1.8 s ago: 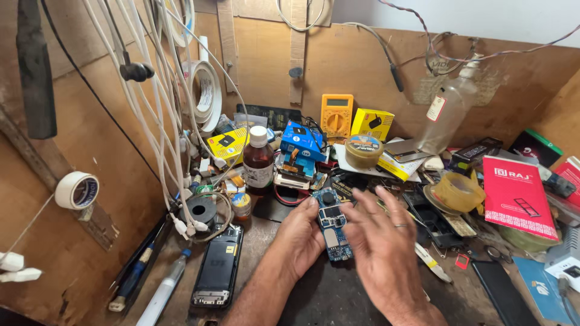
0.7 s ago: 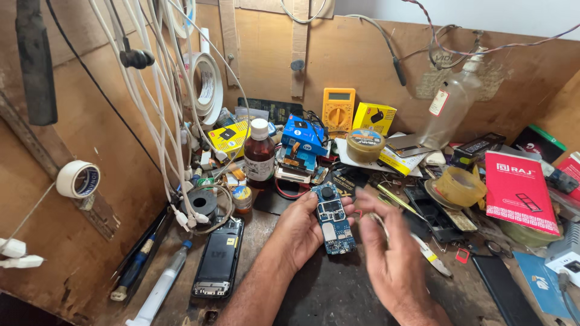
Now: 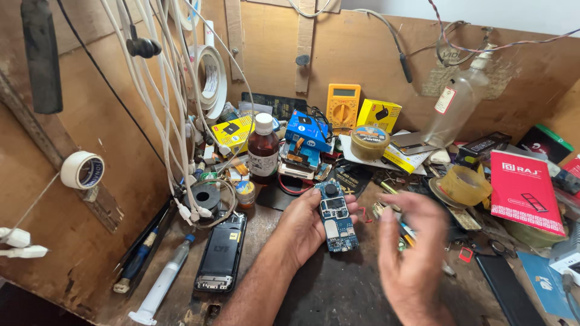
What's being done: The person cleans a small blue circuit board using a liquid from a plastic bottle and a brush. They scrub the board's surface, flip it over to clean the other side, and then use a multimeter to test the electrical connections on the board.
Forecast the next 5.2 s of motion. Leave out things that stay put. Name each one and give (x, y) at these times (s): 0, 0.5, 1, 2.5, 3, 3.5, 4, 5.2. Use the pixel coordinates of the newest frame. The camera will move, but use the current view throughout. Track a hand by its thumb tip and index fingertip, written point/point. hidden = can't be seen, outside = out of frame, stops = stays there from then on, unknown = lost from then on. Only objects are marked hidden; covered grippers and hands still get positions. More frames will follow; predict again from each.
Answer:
black LYF phone body: (221, 253) (221, 253) (221, 253) (221, 253) (221, 253) (221, 253) (221, 253) (240, 230)
left hand: (317, 187)/(340, 190) (316, 187)/(341, 189) (320, 189)/(343, 190) (316, 188)/(346, 193) (317, 189)/(341, 191) (318, 189)/(336, 189) (318, 187)/(340, 189) (251, 251)/(229, 233)
right hand: (372, 215)/(386, 197) (360, 219)/(360, 202) (334, 232)/(333, 201) (355, 226)/(367, 223) (345, 230)/(350, 213) (329, 241)/(335, 214) (334, 235)/(340, 213) (362, 223)/(371, 219)

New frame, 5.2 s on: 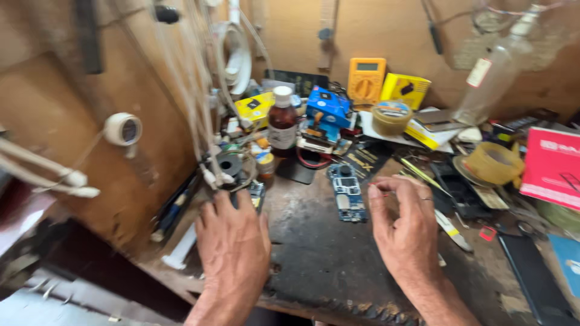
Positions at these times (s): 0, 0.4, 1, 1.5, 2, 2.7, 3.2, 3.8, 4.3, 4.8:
small blue circuit board: (348, 193) (348, 193) (348, 193) (348, 193) (348, 193) (360, 180) (358, 174) (359, 165) stops
black LYF phone body: (255, 195) (260, 199) (276, 193) (279, 195) (273, 194) stops
white and green toothbrush: (412, 216) (412, 216) (412, 216) (412, 216) (412, 216) (412, 216) (424, 205) (426, 180) (380, 172) (385, 158)
left hand: (265, 215)/(246, 198) (256, 212)/(252, 200) (270, 208)/(268, 195) (288, 210)/(267, 179) (302, 203)/(274, 170) (369, 191)/(338, 169) (357, 169)/(368, 169) (345, 156)/(364, 150) (350, 159)/(364, 154) (353, 161)/(362, 155)
right hand: (372, 193)/(382, 189) (374, 196)/(384, 192) (372, 195)/(382, 191) (372, 197)/(381, 192) (380, 192)/(389, 192) (390, 186)/(399, 190) (414, 196)/(424, 197) (427, 198)/(435, 201) (387, 185)/(387, 170) (377, 184)/(377, 164)

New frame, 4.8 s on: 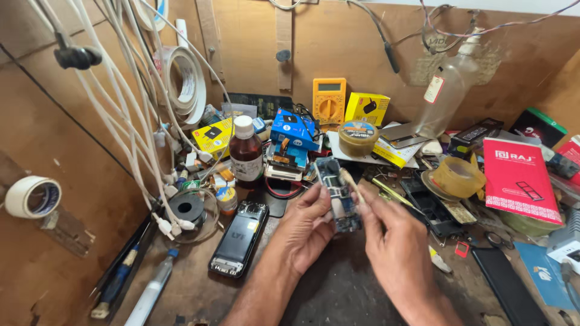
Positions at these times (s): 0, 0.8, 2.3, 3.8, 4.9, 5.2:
small blue circuit board: (336, 195) (334, 192) (324, 184) (334, 191) stops
white and green toothbrush: (364, 205) (366, 210) (389, 224) (389, 243) (386, 252) (386, 252)
left hand: (326, 190)/(335, 182) (322, 187)/(331, 180) (309, 179)/(324, 169) (322, 185)/(335, 175) (321, 181)/(340, 181) (324, 185)/(338, 176)
right hand: (355, 216)/(352, 194) (362, 221)/(358, 198) (385, 227)/(387, 205) (377, 240)/(387, 228) (400, 208)/(403, 202) (390, 202)/(390, 192)

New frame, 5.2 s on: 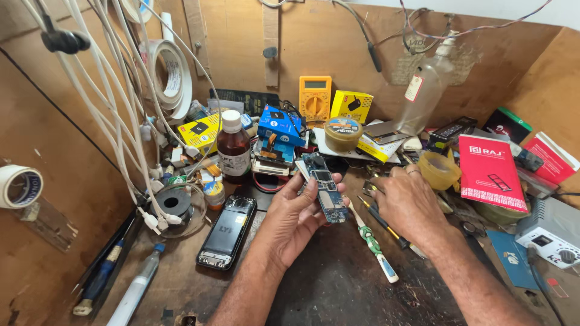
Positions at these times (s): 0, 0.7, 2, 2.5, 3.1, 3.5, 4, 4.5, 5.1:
small blue circuit board: (324, 187) (322, 193) (340, 194) (340, 193) (340, 194) (329, 194) stops
metal shield plate with white label: hidden (374, 167) (342, 185) (340, 186) (335, 186) (321, 184) stops
left hand: (313, 178)/(327, 170) (302, 174)/(328, 170) (325, 188)/(332, 172) (327, 190)/(323, 153) (321, 184)/(324, 160) (309, 180)/(311, 158) stops
right hand: (375, 196)/(375, 187) (378, 164)/(382, 164) (358, 184)/(356, 182) (352, 185)/(353, 186) (348, 181)/(350, 177) (324, 212)/(327, 181) (318, 213)/(322, 184) (321, 216)/(330, 178) (323, 222)/(336, 190)

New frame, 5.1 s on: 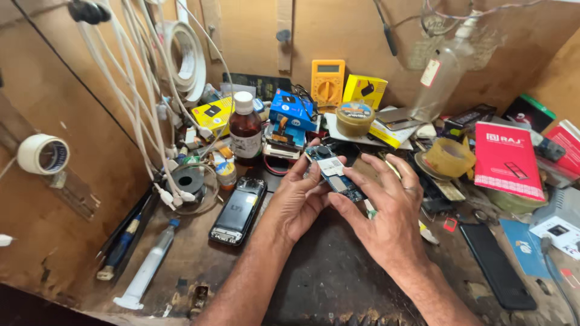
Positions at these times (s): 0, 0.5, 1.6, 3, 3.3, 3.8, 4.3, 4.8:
small blue circuit board: (334, 174) (340, 179) (344, 180) (343, 186) (354, 184) (342, 180) (349, 198) (358, 185)
metal shield plate with white label: (331, 167) (333, 171) (338, 176) (336, 178) (342, 177) (327, 172) (344, 195) (339, 195)
left hand: (316, 163)/(319, 140) (320, 163)/(324, 141) (324, 169)/(328, 146) (323, 169)/(332, 160) (328, 171)/(333, 153) (322, 168)/(327, 162) (338, 182)/(332, 160) (351, 181)/(345, 167)
right hand: (331, 203)/(345, 172) (335, 199)/(347, 168) (323, 219)/(338, 180) (364, 210)/(366, 189) (355, 215)/(369, 192) (373, 208)/(389, 193) (416, 216)/(414, 200) (413, 213)/(414, 208)

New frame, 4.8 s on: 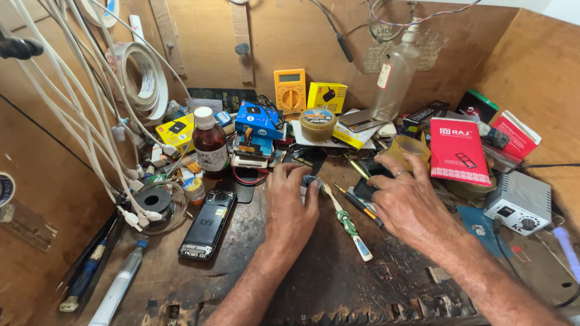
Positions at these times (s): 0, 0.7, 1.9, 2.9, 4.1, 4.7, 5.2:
small blue circuit board: (310, 187) (284, 211) stops
black LYF phone body: (208, 225) (208, 225) (212, 207) (239, 201) (255, 206) (266, 210) (268, 197)
black phone back cover: (365, 188) (378, 178) (279, 212) (254, 192) (262, 208) (267, 211) (269, 196)
left hand: (315, 183)/(308, 170) (357, 165)/(356, 170) (222, 220)/(196, 205) (201, 187)/(239, 180) (257, 203)/(253, 182) (238, 176)/(256, 181) (269, 199)/(275, 192)
right hand: (376, 208)/(377, 203) (392, 179)/(397, 169) (285, 186)/(265, 201) (244, 200)/(268, 172) (261, 172)/(260, 181) (264, 168)/(265, 180) (276, 156)/(273, 171)

